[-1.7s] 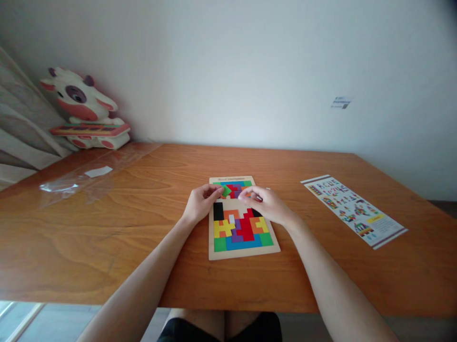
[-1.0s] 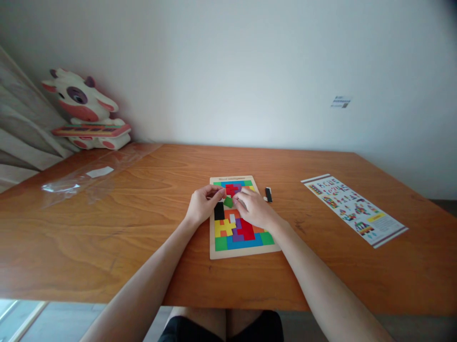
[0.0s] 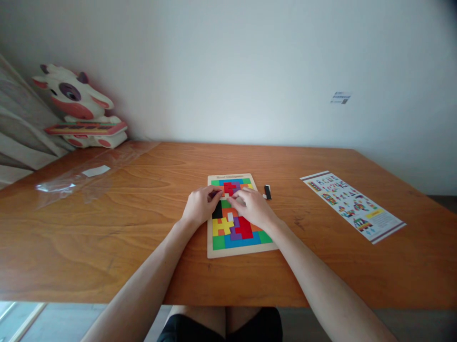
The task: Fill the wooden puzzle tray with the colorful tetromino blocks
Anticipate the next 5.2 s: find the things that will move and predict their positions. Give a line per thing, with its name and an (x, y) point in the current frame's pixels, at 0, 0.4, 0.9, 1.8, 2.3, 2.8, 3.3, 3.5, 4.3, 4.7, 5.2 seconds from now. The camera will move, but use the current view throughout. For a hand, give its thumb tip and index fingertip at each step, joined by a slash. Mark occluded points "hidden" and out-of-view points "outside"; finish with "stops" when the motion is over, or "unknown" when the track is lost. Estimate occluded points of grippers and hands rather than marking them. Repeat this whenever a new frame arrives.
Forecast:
yellow T-shaped block: (226, 225) (226, 225) (226, 225) (229, 223) (229, 224) (230, 208) (227, 194) stops
small white block: hidden hidden (228, 192) (216, 177) (222, 181) (221, 182) (221, 182) (221, 182) (223, 183) (226, 186) (227, 188)
left hand: (223, 194)/(222, 194) (225, 188)/(225, 188) (229, 194)/(228, 188) (212, 180)/(212, 180) (219, 183)/(218, 184) (218, 182)/(218, 184) (219, 182)/(218, 183) (219, 182)/(218, 183) (220, 183)/(219, 184) (223, 186)/(222, 187) (225, 188)/(224, 189)
right hand: (230, 199)/(233, 202) (235, 190)/(233, 187) (233, 189)/(229, 189) (227, 232)/(234, 223) (230, 232)/(232, 218) (231, 209)/(234, 202) (229, 192)/(226, 190) (228, 193)/(222, 191) (230, 199)/(224, 196) (231, 199)/(224, 198) (242, 189)/(238, 188)

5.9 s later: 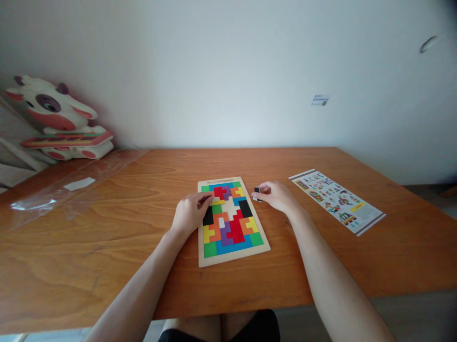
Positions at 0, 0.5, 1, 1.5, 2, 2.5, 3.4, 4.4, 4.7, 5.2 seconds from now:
black straight block: (258, 192) (254, 189) (247, 185) (257, 189) (258, 193) (268, 183) (230, 210) stops
right hand: (253, 194)/(258, 191) (255, 194)/(256, 188) (247, 190)/(246, 175) (257, 184)/(256, 181) (258, 187)/(257, 184) (271, 179)/(272, 176) (230, 205)/(224, 200) (229, 207)/(222, 200) (249, 195)/(247, 193) (256, 201)/(260, 202)

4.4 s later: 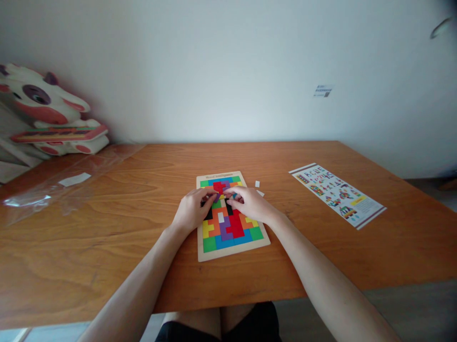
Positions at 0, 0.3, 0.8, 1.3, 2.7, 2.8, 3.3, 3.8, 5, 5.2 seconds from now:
white rectangular block: (261, 194) (259, 194) (258, 193) (238, 186) (237, 182) (233, 183) (231, 189) (227, 192) (226, 196) (225, 197)
left hand: (216, 197)/(216, 195) (215, 196)/(216, 196) (212, 193)/(213, 191) (209, 190)/(210, 189) (212, 188)/(212, 186) (215, 189)/(215, 187) (217, 195)/(218, 194) (213, 196)/(216, 195) stops
right hand: (228, 201)/(222, 194) (249, 189)/(247, 188) (256, 195)/(260, 196) (240, 189)/(237, 185) (237, 183)/(232, 183) (234, 183)/(231, 183) (231, 187)/(231, 185) (229, 189)/(227, 188) (227, 192)/(226, 191) (227, 192)/(227, 190)

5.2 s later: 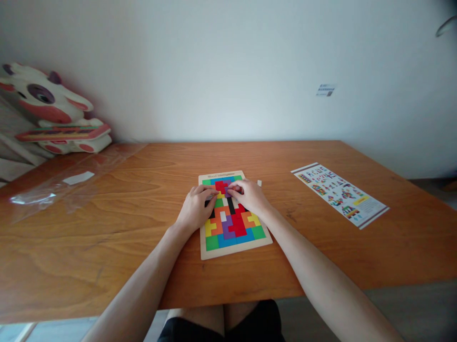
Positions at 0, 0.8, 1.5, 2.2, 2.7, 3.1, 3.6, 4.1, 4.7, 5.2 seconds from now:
small white block: hidden hidden hidden hidden (209, 182) (198, 174) (204, 171) (213, 176) (204, 172) (218, 182)
small white square block: (259, 182) (259, 182) hidden hidden (260, 182) (257, 180) (258, 176) (250, 178) (247, 180) (246, 181)
left hand: (215, 196)/(218, 195) (215, 196)/(219, 195) (213, 194)/(215, 193) (212, 193)/(213, 192) (211, 185)/(209, 185) (203, 176)/(202, 179) (209, 173)/(205, 170) (216, 179)/(215, 176) (208, 173)/(206, 174) (220, 184)/(218, 183)
right hand: (229, 191)/(229, 189) (234, 195)/(229, 194) (234, 195)/(233, 189) (237, 196)/(236, 191) (252, 183)/(255, 181) (253, 182)/(254, 178) (254, 178)/(255, 175) (248, 179)/(248, 176) (247, 182)/(245, 180) (247, 183)/(246, 180)

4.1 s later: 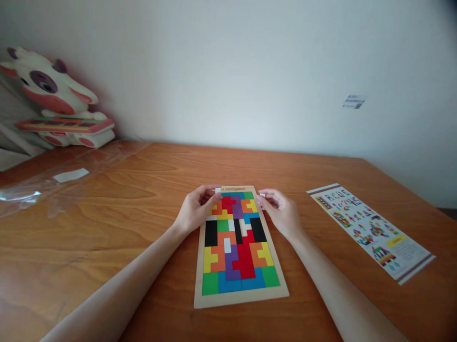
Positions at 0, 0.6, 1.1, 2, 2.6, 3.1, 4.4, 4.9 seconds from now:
small white block: (218, 190) (208, 185) (223, 198) (247, 231) (232, 206) (232, 208) (234, 213) hidden
blue L-shaped block: (249, 217) (249, 217) (249, 217) (249, 217) (249, 217) (249, 217) (262, 200) (259, 195)
left hand: (221, 195)/(219, 190) (212, 187)/(210, 186) (225, 202)/(223, 198) (242, 235)/(249, 236) (230, 203)/(228, 204) (230, 203)/(228, 205) (233, 209)/(231, 209) (234, 210)/(232, 209)
right hand: (258, 198)/(258, 194) (257, 202)/(255, 199) (257, 203)/(255, 198) (255, 203)/(255, 200) (261, 199)/(261, 200) (257, 208)/(258, 204) (269, 191)/(266, 201) (261, 201)/(262, 191)

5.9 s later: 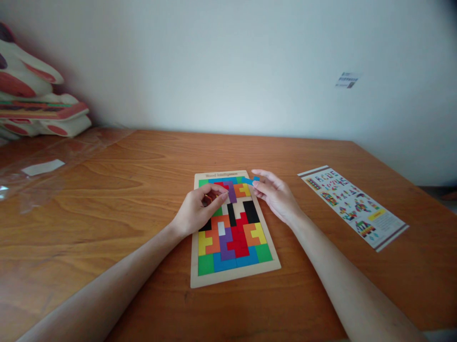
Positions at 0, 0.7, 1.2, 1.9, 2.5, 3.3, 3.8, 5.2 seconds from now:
blue L-shaped block: (251, 181) (251, 184) (239, 193) (233, 190) (233, 190) (242, 204) (236, 196) (249, 195)
red tetromino block: (242, 221) (242, 221) (242, 221) (242, 221) (246, 204) (259, 185) (260, 191) hidden
left hand: (227, 195)/(226, 195) (228, 197)/(226, 197) (230, 204)/(233, 205) (229, 200)/(232, 202) (229, 200)/(231, 202) (233, 209)/(237, 209) (230, 198)/(230, 200) (231, 203)/(233, 205)
right hand: (254, 183)/(252, 176) (256, 178)/(252, 175) (243, 193)/(246, 188) (241, 232)/(242, 215) (248, 201)/(253, 197) (261, 183)/(260, 180) (262, 187)/(261, 188) (246, 200)/(257, 198)

